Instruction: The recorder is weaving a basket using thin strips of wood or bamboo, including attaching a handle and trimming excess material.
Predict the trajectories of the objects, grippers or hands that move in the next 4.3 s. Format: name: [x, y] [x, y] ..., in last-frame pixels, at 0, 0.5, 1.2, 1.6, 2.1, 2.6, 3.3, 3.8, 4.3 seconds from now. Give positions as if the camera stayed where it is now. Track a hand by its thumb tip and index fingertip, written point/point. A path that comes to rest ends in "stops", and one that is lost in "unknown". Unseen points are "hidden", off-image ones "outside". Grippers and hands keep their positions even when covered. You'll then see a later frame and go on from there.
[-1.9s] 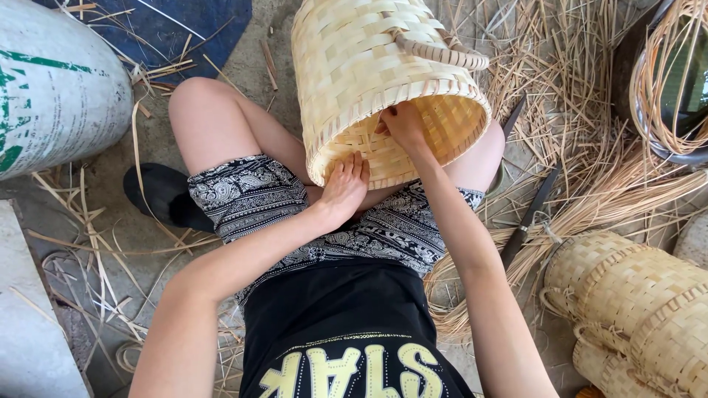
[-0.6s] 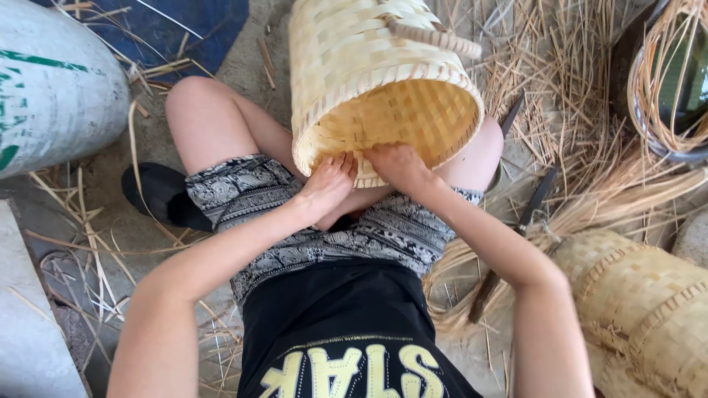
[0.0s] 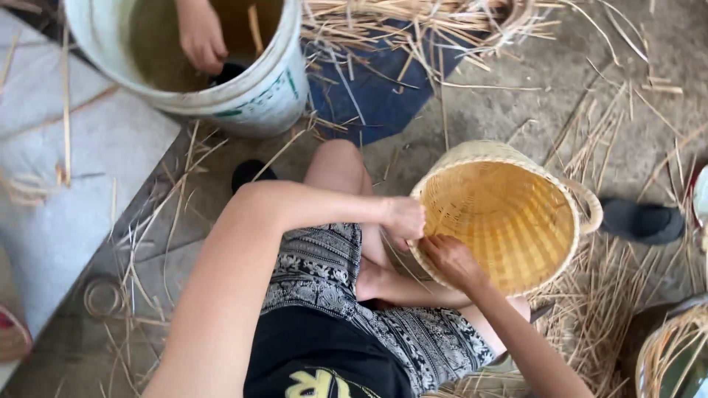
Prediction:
woven bamboo basket with handles: [496, 217] [479, 204] [467, 226] [466, 226] [462, 226] [461, 226] [456, 221] [452, 213] [449, 213]
large metal scissors: [535, 315] [535, 315] [535, 315] [535, 315] [535, 315] [535, 315] [535, 315] [526, 322] [542, 386]
thin bamboo binding strip: [407, 259] [417, 266] [449, 257] [454, 292] [452, 316] [455, 272] [437, 305] [430, 317] [437, 308]
left hand: [404, 252]/[404, 231] [408, 261]/[410, 244] [438, 300]/[442, 266] [435, 302]/[447, 267] [438, 299]/[448, 271] [441, 300]/[457, 266] [444, 301]/[459, 262] [461, 271]/[457, 256] [450, 255]/[450, 249]
right hand: [427, 256]/[423, 247] [437, 247]/[440, 247] [456, 258]/[458, 263] [463, 257]/[464, 265] [451, 273]/[461, 277] [456, 289]/[463, 288] [410, 342]/[423, 355] [488, 343]/[495, 350] outside

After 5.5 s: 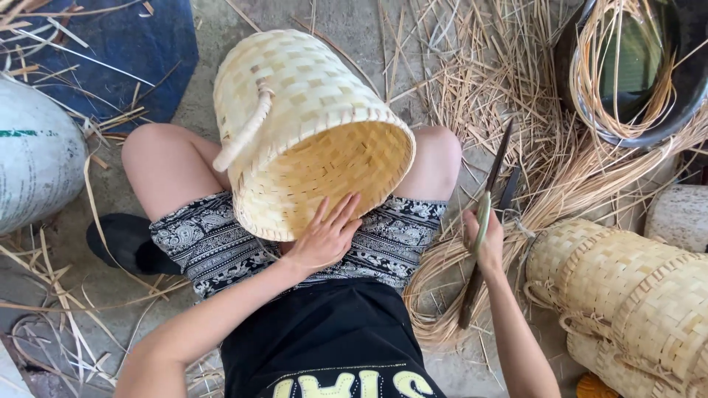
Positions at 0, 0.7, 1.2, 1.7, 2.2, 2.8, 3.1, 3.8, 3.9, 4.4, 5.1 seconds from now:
woven bamboo basket with handles: [310, 133] [226, 76] [242, 81] [303, 136] [256, 94] [302, 131] [296, 140] [298, 137] stops
large metal scissors: [487, 197] [454, 210] stops
thin bamboo binding strip: hidden [15, 87] [238, 218] [294, 261] [369, 230] [350, 180] [304, 155] [304, 153] [305, 154] [311, 154] [343, 145]
left hand: [351, 235]/[355, 216] outside/[60, 8] [281, 129]/[283, 113] [330, 190]/[343, 165] [336, 220]/[349, 182] [285, 129]/[272, 116] [267, 133]/[254, 119] [272, 145]/[267, 122] [279, 152]/[278, 128] [290, 153]/[295, 137] [302, 149]/[314, 144]
right hand: [463, 214]/[467, 216] [449, 183]/[446, 175] [333, 207]/[309, 213] [363, 222]/[355, 227] [425, 245]/[412, 247] [362, 192]/[356, 178] [315, 166]/[318, 154] [314, 164]/[318, 158] [317, 164]/[321, 159] [323, 163]/[327, 160] [327, 168]/[335, 164]

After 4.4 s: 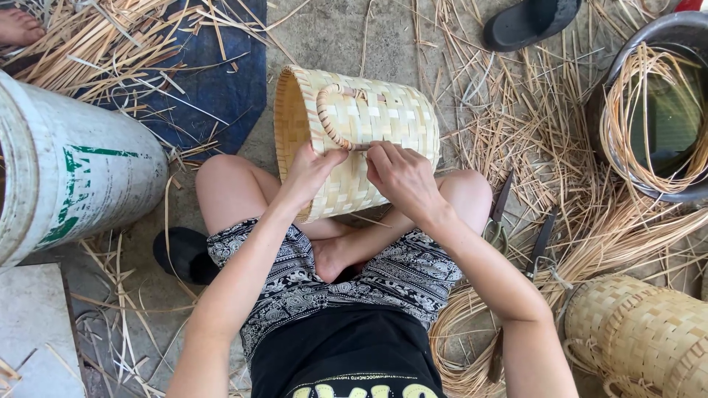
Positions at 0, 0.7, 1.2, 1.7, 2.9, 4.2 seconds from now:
woven bamboo basket with handles: [354, 139] [356, 141] [359, 138] [361, 150] [372, 114] [363, 111]
thin bamboo binding strip: [363, 153] [391, 147] [370, 221] [397, 173] [363, 215] [363, 211]
left hand: [345, 154]/[349, 141] [355, 152]/[365, 151] [344, 156]/[355, 154] [334, 165]/[346, 157] [363, 145]/[373, 137] [359, 133]/[373, 121]
right hand: [372, 162]/[376, 157] [375, 168]/[383, 164] [402, 192]/[414, 195] [419, 149]/[422, 136] [362, 206]/[361, 199] [374, 165]/[367, 168]

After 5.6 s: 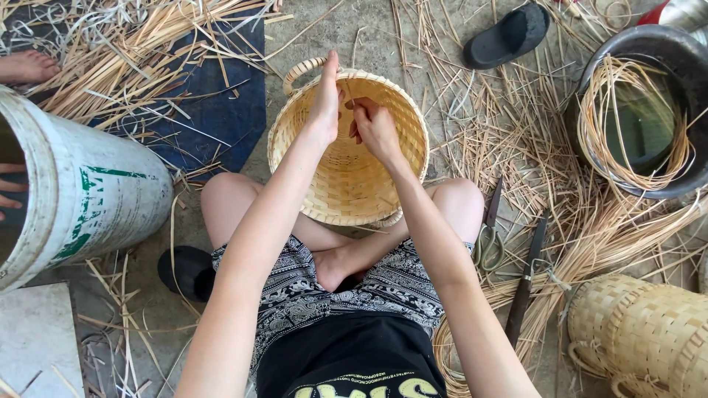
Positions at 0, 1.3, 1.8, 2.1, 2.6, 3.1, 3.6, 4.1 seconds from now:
woven bamboo basket with handles: [348, 148] [350, 167] [364, 161] [362, 163] [338, 158] [342, 164] [345, 168] [372, 133]
thin bamboo binding strip: [350, 97] [376, 188] [345, 231] [394, 190] [373, 165] [366, 174] [353, 171] [399, 228]
left hand: [334, 58]/[327, 59] [332, 157]/[342, 141] [372, 172]/[329, 112] [371, 172]/[333, 107] [335, 142]/[337, 101] [343, 145]/[353, 106] [348, 147]/[353, 115] [371, 217]/[371, 210]
right hand: [358, 107]/[348, 105] [381, 186]/[383, 176] [361, 223]/[368, 222] [380, 205]/[392, 206] [407, 144]/[402, 126] [384, 152]/[378, 143] [370, 175]/[359, 164] [372, 192]/[372, 188]

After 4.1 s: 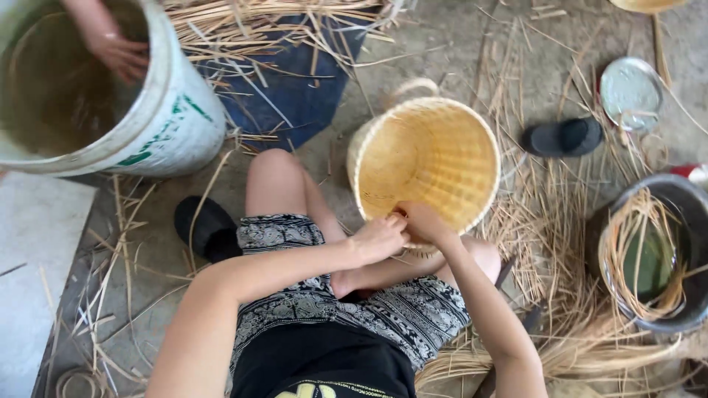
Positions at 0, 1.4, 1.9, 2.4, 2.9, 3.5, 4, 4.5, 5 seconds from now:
woven bamboo basket with handles: [423, 168] [409, 184] [409, 186] [411, 186] [412, 183] [411, 184] [411, 184] [374, 135] [368, 114]
thin bamboo binding strip: [409, 261] [396, 204] [394, 225] [390, 230] [390, 226] [389, 229] [384, 231] [381, 216] [377, 196]
left hand: [392, 241]/[394, 235] [375, 253]/[387, 233] [373, 258]/[385, 241] [372, 257]/[384, 240] [372, 257]/[385, 241] [374, 255]/[385, 238] [372, 252]/[386, 234] [380, 192]/[383, 186] [384, 163]/[383, 155]
right hand: [399, 219]/[399, 216] [481, 217]/[481, 225] [396, 216]/[398, 216] [389, 238]/[391, 233] [395, 224]/[394, 224] [391, 226]/[391, 226] [385, 228]/[389, 226] [451, 194]/[448, 195] [387, 225]/[387, 228]

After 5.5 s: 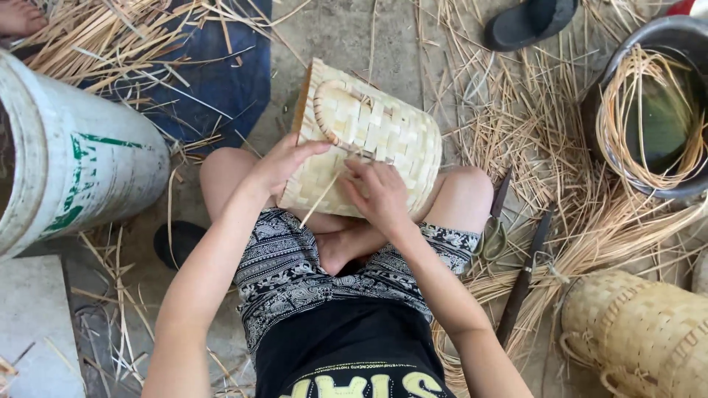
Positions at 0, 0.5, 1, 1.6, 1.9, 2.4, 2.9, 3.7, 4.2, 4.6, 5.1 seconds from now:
woven bamboo basket with handles: [363, 144] [362, 140] [332, 104] [333, 103] [326, 103] [326, 165] [364, 191] [366, 185] [356, 132] [371, 140] [370, 144]
thin bamboo binding strip: [323, 197] [346, 163] [372, 165] [374, 163] [370, 160] hidden hidden hidden [356, 171] [352, 179] [352, 184]
left hand: [328, 149]/[341, 146] [331, 160]/[343, 152] [347, 165]/[354, 156] [356, 170]/[359, 166] [357, 166]/[361, 161] [342, 207]/[343, 192] [367, 206]/[367, 161] [358, 214]/[369, 163] [338, 202]/[341, 185] [344, 210]/[350, 187] [347, 210]/[352, 189]
right hand: [347, 184]/[352, 162] [360, 176]/[362, 172] [376, 159]/[380, 167] [381, 156]/[386, 159] [381, 153]/[385, 159] [412, 140]/[411, 129] [406, 208]/[392, 198] [374, 154]/[371, 150] [355, 155]/[356, 159] [360, 174]/[361, 175] [365, 182]/[369, 179]

